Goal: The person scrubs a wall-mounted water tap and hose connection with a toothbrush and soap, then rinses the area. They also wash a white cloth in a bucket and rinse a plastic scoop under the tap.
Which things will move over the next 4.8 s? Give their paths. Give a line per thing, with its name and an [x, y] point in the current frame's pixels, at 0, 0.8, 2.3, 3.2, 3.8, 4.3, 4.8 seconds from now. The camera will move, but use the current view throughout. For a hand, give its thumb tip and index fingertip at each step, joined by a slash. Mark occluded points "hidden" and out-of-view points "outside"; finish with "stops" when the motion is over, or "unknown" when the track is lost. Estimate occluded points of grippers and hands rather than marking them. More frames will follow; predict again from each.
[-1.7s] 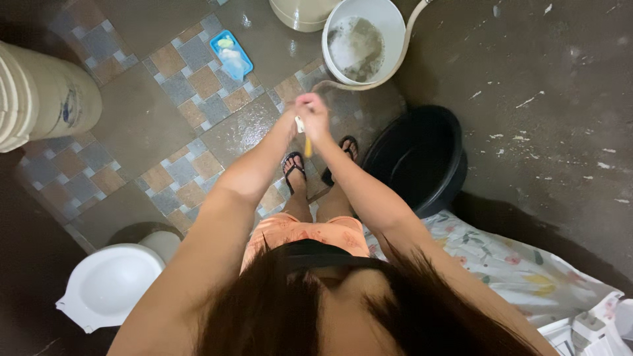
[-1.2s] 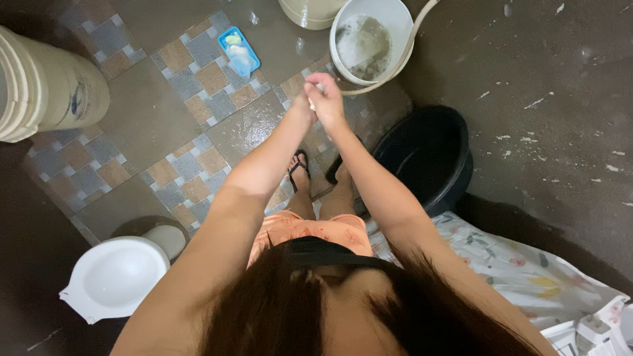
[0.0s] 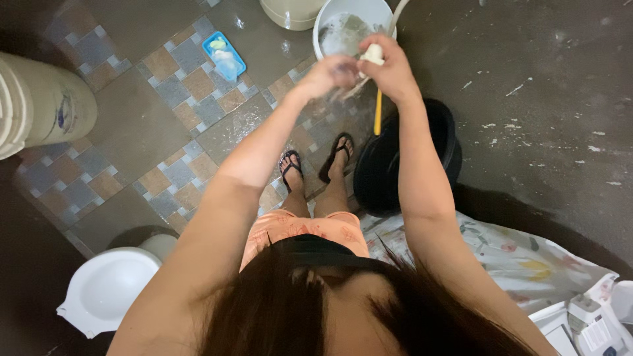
yellow toothbrush: [379, 107] hidden hidden [460, 11] [428, 28] [403, 41] [324, 41]
white spray nozzle with hose: [371, 57] [363, 70] [382, 50] outside outside outside hidden
left hand: [346, 77]/[352, 70] [366, 97]/[369, 87] [385, 59]/[381, 54] outside outside [397, 63]/[396, 52] [331, 53]/[323, 56]
right hand: [358, 67]/[361, 50] [352, 76]/[358, 62] [370, 48]/[383, 43] outside outside [430, 4]/[421, 14] [343, 71]/[345, 61]

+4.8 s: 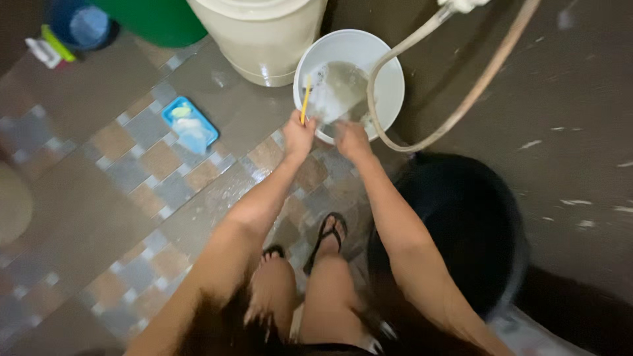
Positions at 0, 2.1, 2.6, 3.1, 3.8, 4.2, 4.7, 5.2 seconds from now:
yellow toothbrush: [306, 102] [276, 128] [256, 131] [261, 131] [321, 136] [329, 139] [343, 156] [411, 217]
white bucket with blue label: [348, 86] [310, 140] [313, 133] [316, 130] [311, 130] stops
white cloth: hidden hidden [297, 127] [297, 128] [346, 163] [383, 197] [413, 225] [418, 232]
black plastic basin: [450, 237] [450, 237] [450, 237] [450, 237] [450, 237] [450, 237] [450, 237] [445, 252]
left hand: [317, 117]/[306, 122] [285, 139]/[264, 124] [264, 150]/[256, 137] [269, 151]/[262, 138] [322, 159]/[320, 144] [330, 158]/[331, 144] [342, 179]/[345, 166] [397, 225]/[402, 225]

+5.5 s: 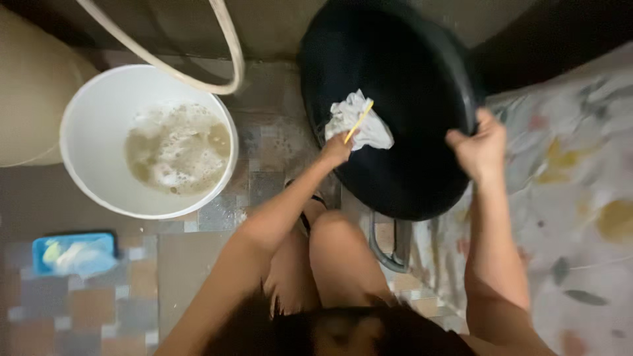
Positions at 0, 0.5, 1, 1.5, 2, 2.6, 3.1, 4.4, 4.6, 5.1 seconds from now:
yellow toothbrush: [358, 122] [340, 200] [239, 353] outside outside outside [155, 249] [192, 221] [184, 229] [190, 166]
white bucket with blue label: [149, 141] [149, 141] [149, 141] [149, 141] [149, 141] [153, 143] [165, 149] [229, 248] [224, 253] [199, 219]
black plastic basin: [392, 107] [355, 147] [265, 281] outside outside outside outside stops
left hand: [353, 139]/[358, 131] [341, 226]/[342, 215] outside outside outside outside [148, 239]/[158, 230] [214, 215]/[211, 221] [203, 217]/[202, 222] [212, 173]/[205, 179]
right hand: [452, 132]/[456, 118] [425, 171]/[432, 159] [309, 303]/[326, 290] outside outside [184, 214]/[179, 206] [210, 200]/[201, 212] [246, 223]/[247, 190] [229, 233]/[220, 196] [231, 196]/[239, 168]

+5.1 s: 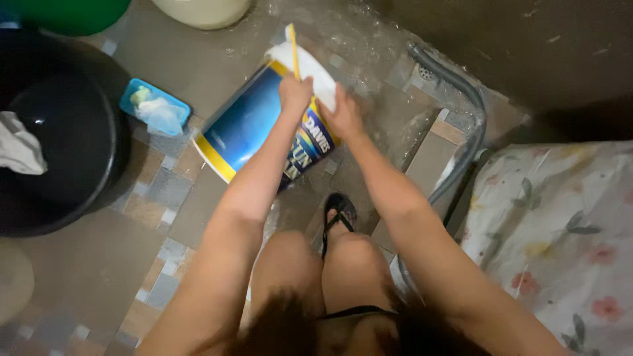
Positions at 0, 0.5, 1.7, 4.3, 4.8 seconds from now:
yellow toothbrush: [296, 61] [337, 37] [228, 89] hidden outside
white bucket with blue label: [269, 124] [280, 104] [279, 52] outside outside
left hand: [311, 78]/[300, 82] [340, 62]/[340, 68] [241, 82]/[245, 84] unknown
right hand: [319, 104]/[339, 84] [344, 88]/[358, 78] [274, 114]/[276, 84] [330, 29]/[328, 28] outside

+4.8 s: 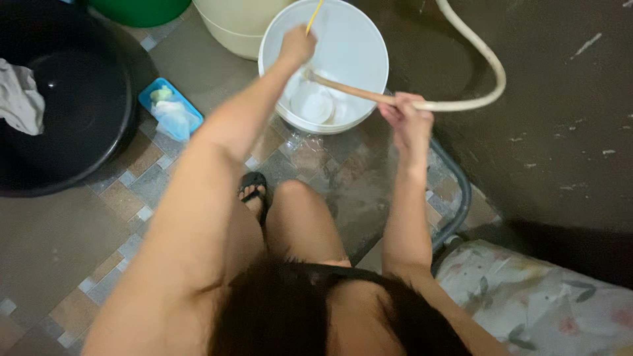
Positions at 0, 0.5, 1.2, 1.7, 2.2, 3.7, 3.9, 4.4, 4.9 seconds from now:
yellow toothbrush: [313, 20] [323, 64] [307, 64] [303, 52] [305, 60] [317, 58] [316, 38] [324, 29] [347, 40]
white spray nozzle with hose: [309, 76] [318, 85] [315, 74] [323, 81] [313, 59] [327, 75] [319, 57] outside [363, 18]
left hand: [312, 31]/[311, 33] [336, 61]/[333, 73] [320, 60]/[323, 67] [316, 61]/[321, 59] [312, 52]/[326, 43] [326, 67]/[328, 56] [325, 54]/[308, 15] [333, 1]/outside [361, 30]/[371, 35]
right hand: [401, 98]/[397, 95] [435, 113]/[432, 110] [383, 141]/[376, 151] [327, 98]/[327, 75] [314, 66]/[314, 60] [332, 97]/[335, 69] [342, 81]/[335, 68] outside [362, 57]/[361, 49]

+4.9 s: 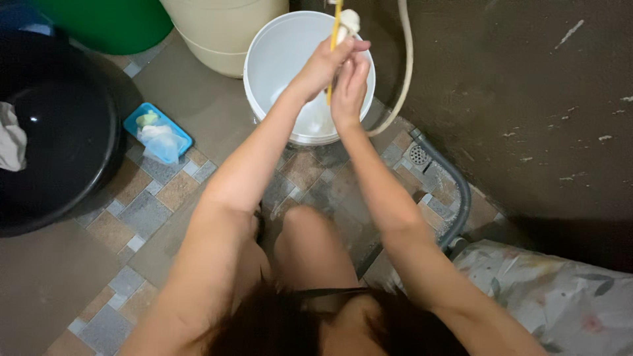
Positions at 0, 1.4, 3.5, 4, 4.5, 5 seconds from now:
yellow toothbrush: [333, 47] [348, 57] [358, 112] [362, 123] [368, 132] [362, 72]
white spray nozzle with hose: [347, 25] [369, 19] [311, 83] [319, 83] [314, 102] [303, 68]
left hand: [346, 36]/[357, 41] [349, 35]/[368, 45] [324, 82]/[329, 85] [335, 86]/[336, 89] [328, 99]/[330, 103] [313, 51]/[325, 51]
right hand: [349, 63]/[348, 56] [363, 14]/[364, 16] unknown

